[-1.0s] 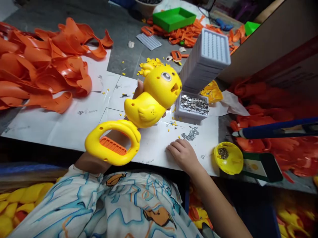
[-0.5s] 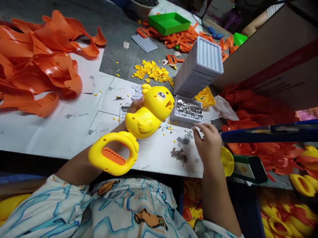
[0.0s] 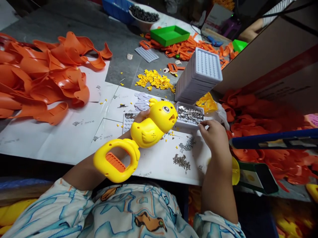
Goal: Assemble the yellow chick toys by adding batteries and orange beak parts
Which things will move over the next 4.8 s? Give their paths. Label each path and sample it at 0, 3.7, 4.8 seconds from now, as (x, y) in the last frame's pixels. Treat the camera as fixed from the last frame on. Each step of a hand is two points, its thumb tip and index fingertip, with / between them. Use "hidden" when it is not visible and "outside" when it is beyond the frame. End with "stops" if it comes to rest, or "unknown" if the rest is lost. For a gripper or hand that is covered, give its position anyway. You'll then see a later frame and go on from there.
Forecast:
small silver button battery: (199, 123) (178, 123) hidden
right hand: (200, 125)/(199, 125) (179, 125)/(178, 125) (169, 131)/(175, 122)

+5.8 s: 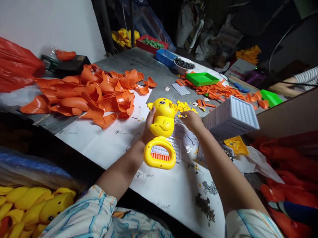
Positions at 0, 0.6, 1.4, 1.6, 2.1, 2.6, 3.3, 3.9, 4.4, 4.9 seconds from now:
yellow chick toy with ring handle: (162, 128) (163, 129) (186, 169) (187, 170) (161, 145) (126, 130) (124, 150) (187, 171) (187, 176) (177, 165)
small yellow battery cover: hidden (192, 116) (207, 150) (206, 150) hidden hidden hidden (219, 156) (206, 156) hidden
orange lower beak part: hidden hidden hidden hidden hidden hidden hidden (240, 155) (222, 150) (216, 139)
left hand: (154, 105)/(170, 111) (156, 107)/(173, 114) (192, 147)/(193, 145) (194, 151)/(188, 136) (158, 120)/(171, 126) (119, 112)/(134, 111) (127, 124)/(146, 122) (199, 138)/(210, 150) (194, 145)/(202, 153) (195, 140)/(202, 156)
right hand: (180, 119)/(181, 117) (190, 115)/(192, 113) (212, 153)/(205, 150) (209, 153)/(204, 151) (214, 154)/(213, 150) (207, 156)/(203, 152) (204, 155)/(200, 151) (256, 161)/(230, 143) (238, 152)/(218, 139) (226, 154)/(215, 136)

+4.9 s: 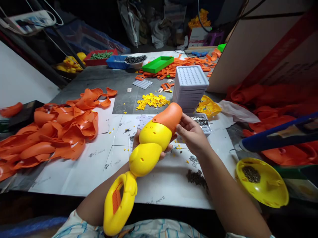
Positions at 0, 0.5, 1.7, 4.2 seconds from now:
yellow chick toy with ring handle: (143, 160) (147, 164) (146, 159) (162, 175)
orange lower beak part: (169, 116) (169, 118) (163, 115) (187, 140)
left hand: (142, 129)/(173, 136) (137, 132)/(165, 134) (138, 130)/(163, 134) (167, 145)/(181, 142)
right hand: (176, 126)/(171, 113) (181, 115)/(182, 113) (220, 93)/(228, 93) (193, 132)/(199, 114)

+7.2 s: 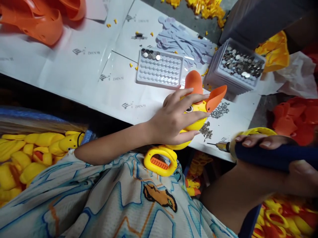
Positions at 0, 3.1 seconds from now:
left hand: (195, 130)/(205, 120) (205, 94)/(202, 74)

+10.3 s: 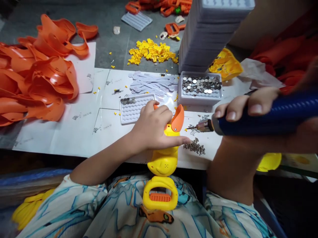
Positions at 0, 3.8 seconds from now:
yellow chick toy with ring handle: (163, 162) (156, 159)
orange upper beak part: (157, 107) (166, 113)
left hand: (189, 144)/(168, 126) (172, 119)/(171, 97)

